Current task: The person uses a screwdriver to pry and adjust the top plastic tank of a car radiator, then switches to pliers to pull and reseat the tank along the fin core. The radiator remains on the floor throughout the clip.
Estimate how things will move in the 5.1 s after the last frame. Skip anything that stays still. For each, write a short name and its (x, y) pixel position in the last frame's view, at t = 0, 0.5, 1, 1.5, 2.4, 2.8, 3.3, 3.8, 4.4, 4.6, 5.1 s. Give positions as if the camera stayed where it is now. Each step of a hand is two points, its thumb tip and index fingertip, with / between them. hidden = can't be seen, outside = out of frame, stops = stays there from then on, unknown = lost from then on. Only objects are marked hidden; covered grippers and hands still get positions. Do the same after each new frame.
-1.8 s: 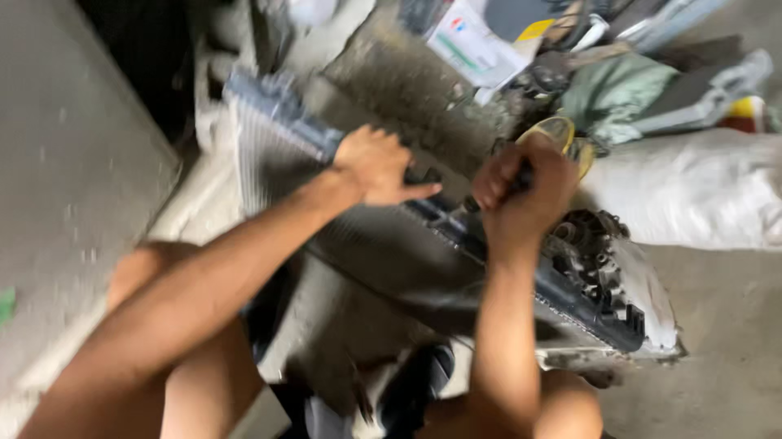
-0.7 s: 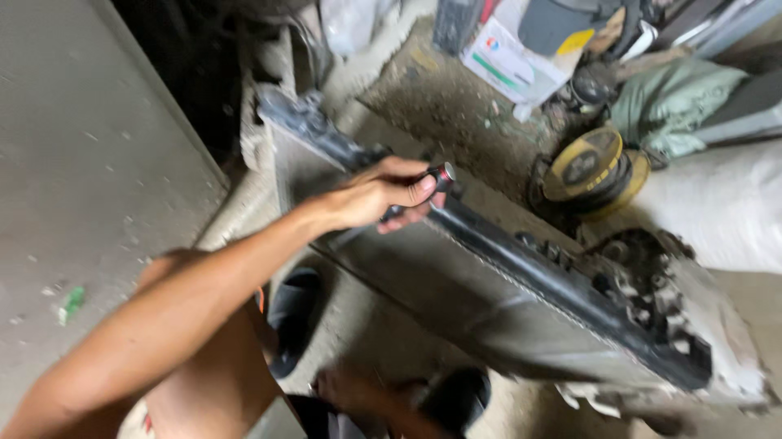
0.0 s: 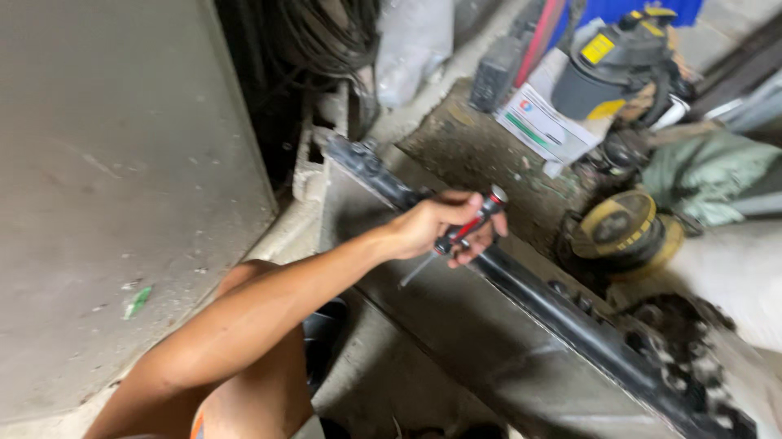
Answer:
red and black screwdriver: (457, 234) (444, 229) (457, 253) (559, 310) (529, 282) (521, 279) (515, 282) (517, 235) (521, 270) (503, 283) (527, 229)
left hand: (479, 192)/(497, 231) (462, 188)/(481, 227) (464, 197)/(508, 223) (150, 249)/(156, 247) (367, 197)/(383, 171) (466, 276)/(481, 237) (468, 278)/(481, 235) (477, 272)/(483, 237) (475, 276)/(484, 234) (464, 275)/(482, 233) (484, 263)/(483, 234)
right hand: (353, 421)/(359, 426) (358, 392)/(367, 399) (487, 283)/(501, 258) (633, 309)/(585, 297) (587, 278)/(535, 282) (550, 269)/(518, 274) (556, 265)/(517, 287) (565, 191)/(546, 212) (546, 242)/(524, 257) (504, 259)/(492, 267) (582, 176)/(562, 198)

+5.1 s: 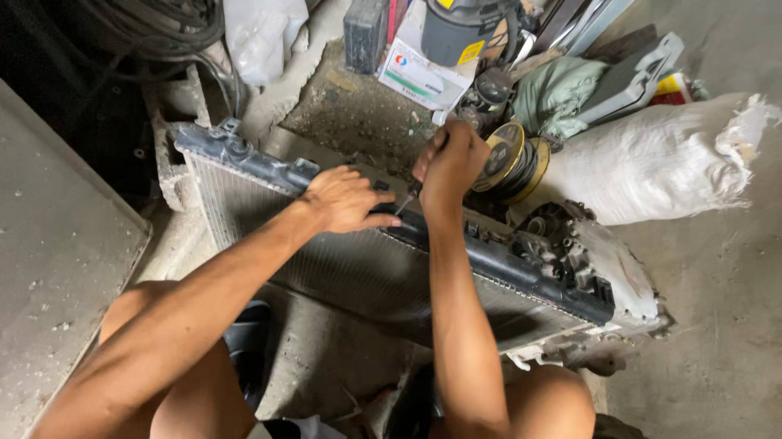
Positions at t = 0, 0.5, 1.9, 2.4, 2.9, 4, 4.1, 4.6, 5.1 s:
red and black screwdriver: (422, 183) (425, 211) (483, 232) (461, 241) stops
left hand: (396, 226)/(389, 199) (394, 236)/(389, 199) (361, 233)/(382, 230) (358, 230)/(374, 221) (359, 220)/(356, 217) (364, 227)/(368, 218) (363, 223)/(363, 217) (359, 233)/(381, 227) (363, 231)/(370, 218)
right hand: (455, 121)/(443, 146) (439, 170)/(431, 200) (538, 193)/(527, 210) (507, 200)/(499, 218) stops

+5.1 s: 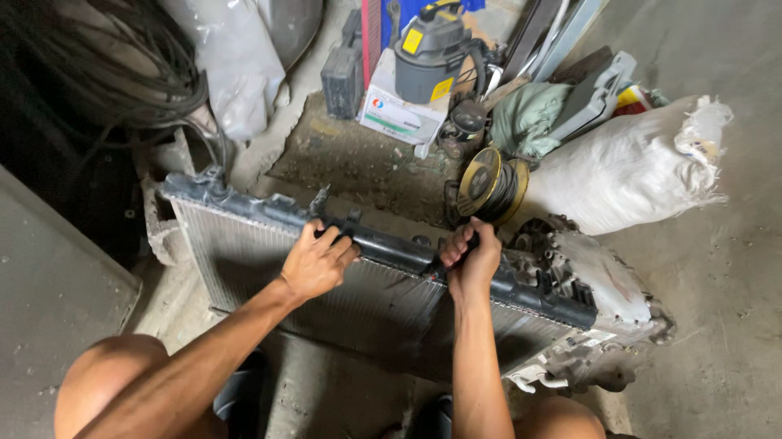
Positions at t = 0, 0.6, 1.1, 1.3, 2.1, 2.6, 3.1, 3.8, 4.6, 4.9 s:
red and black screwdriver: (442, 261) (442, 262) (406, 251) (394, 246) (390, 260) (391, 236) (385, 215) (378, 251) (402, 222) (399, 218)
left hand: (349, 264)/(354, 250) (356, 221)/(344, 207) (370, 229)/(361, 237) (360, 246)/(377, 232) (371, 272)/(373, 234) (373, 265)/(373, 231) (372, 265)/(376, 232) (370, 268)/(373, 228) (373, 265)/(374, 230) (374, 261)/(371, 232)
right hand: (478, 219)/(471, 238) (475, 218)/(469, 237) (428, 214)/(418, 244) (414, 206)/(407, 238) (409, 231)/(395, 261) (417, 197)/(407, 221) (413, 163)/(404, 182) (380, 226)/(375, 225) (440, 181)/(428, 206) (433, 164)/(423, 189)

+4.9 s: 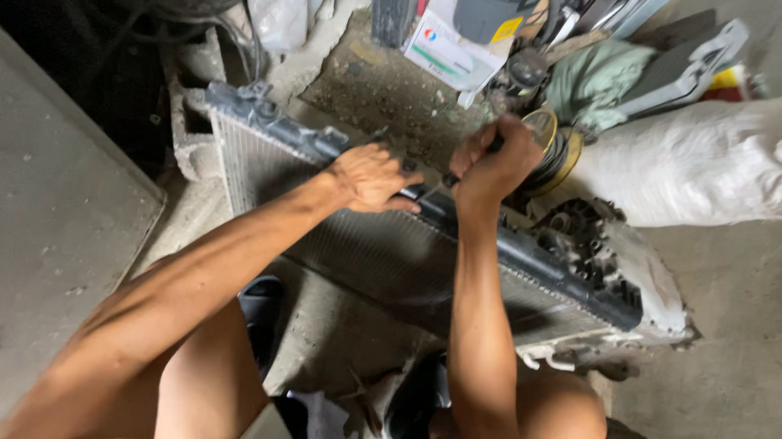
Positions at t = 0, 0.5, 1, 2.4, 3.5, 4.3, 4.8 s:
red and black screwdriver: (458, 174) (459, 179) (421, 231) (454, 192) (463, 214) (471, 162) (474, 156)
left hand: (413, 213)/(413, 181) (421, 213)/(419, 185) (404, 221)/(421, 176) (424, 217)/(427, 179) (416, 219)/(422, 178) (427, 203)/(424, 173) (432, 197)/(427, 168)
right hand: (513, 120)/(494, 146) (503, 128)/(484, 159) (425, 205)/(412, 237) (485, 149)/(459, 184) (508, 185)/(481, 207) (533, 101)/(511, 127) (533, 90)/(509, 121)

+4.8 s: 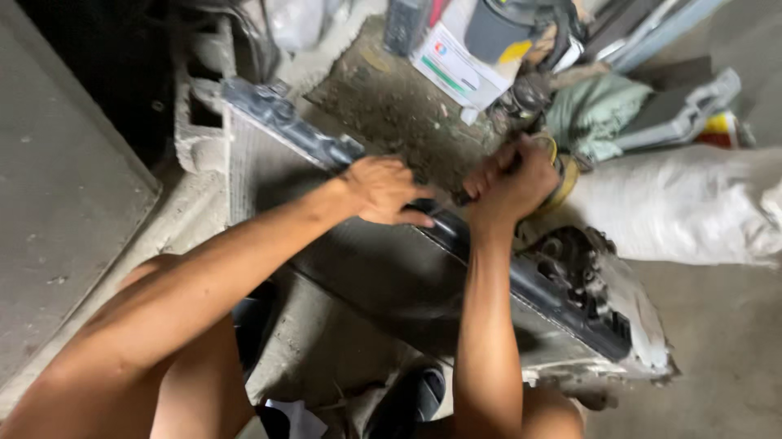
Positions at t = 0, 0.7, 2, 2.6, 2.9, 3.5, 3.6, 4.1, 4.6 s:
red and black screwdriver: (474, 189) (450, 258) (467, 180) (469, 202) (456, 222) (453, 204) (455, 195) (460, 171) (452, 176)
left hand: (429, 221)/(426, 190) (416, 237)/(427, 189) (420, 196)/(407, 179) (430, 224)/(427, 190) (422, 229)/(422, 186) (414, 226)/(417, 186) (415, 222)/(414, 188) (420, 212)/(417, 184) (414, 219)/(412, 201)
right hand: (536, 135)/(510, 161) (476, 231)/(455, 248) (507, 129)/(492, 152) (522, 159)/(496, 191) (489, 186)/(466, 217) (486, 172)/(463, 198) (505, 158)/(479, 179) (513, 122)/(486, 145) (509, 127)/(491, 143)

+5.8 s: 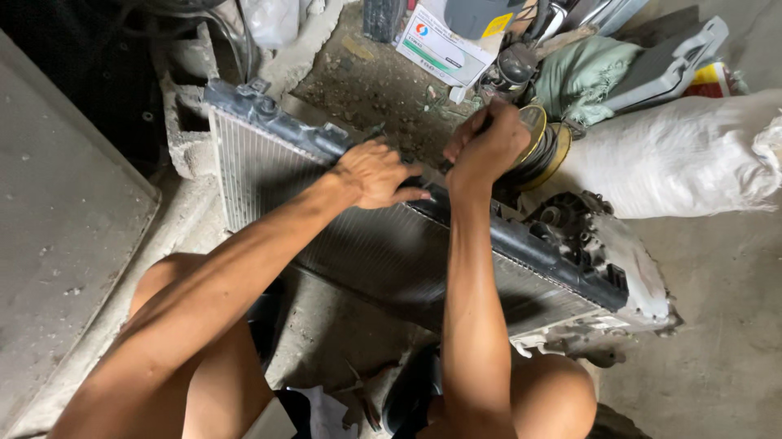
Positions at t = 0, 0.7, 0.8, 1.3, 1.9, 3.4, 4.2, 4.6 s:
red and black screwdriver: (453, 157) (433, 145) (432, 152) (426, 183) (429, 155) (434, 169) (432, 145) (430, 152)
left hand: (423, 197)/(419, 171) (414, 188)/(400, 180) (414, 195)/(404, 175) (408, 211)/(413, 177) (411, 198)/(410, 170) (425, 206)/(404, 174) (428, 194)/(396, 173) (431, 197)/(397, 175)
right hand: (504, 101)/(480, 129) (484, 74)/(468, 99) (464, 83)/(448, 115) (463, 127)/(442, 160) (468, 76)/(450, 107) (485, 108)/(457, 141) (478, 65)/(463, 97) (470, 73)/(454, 112)

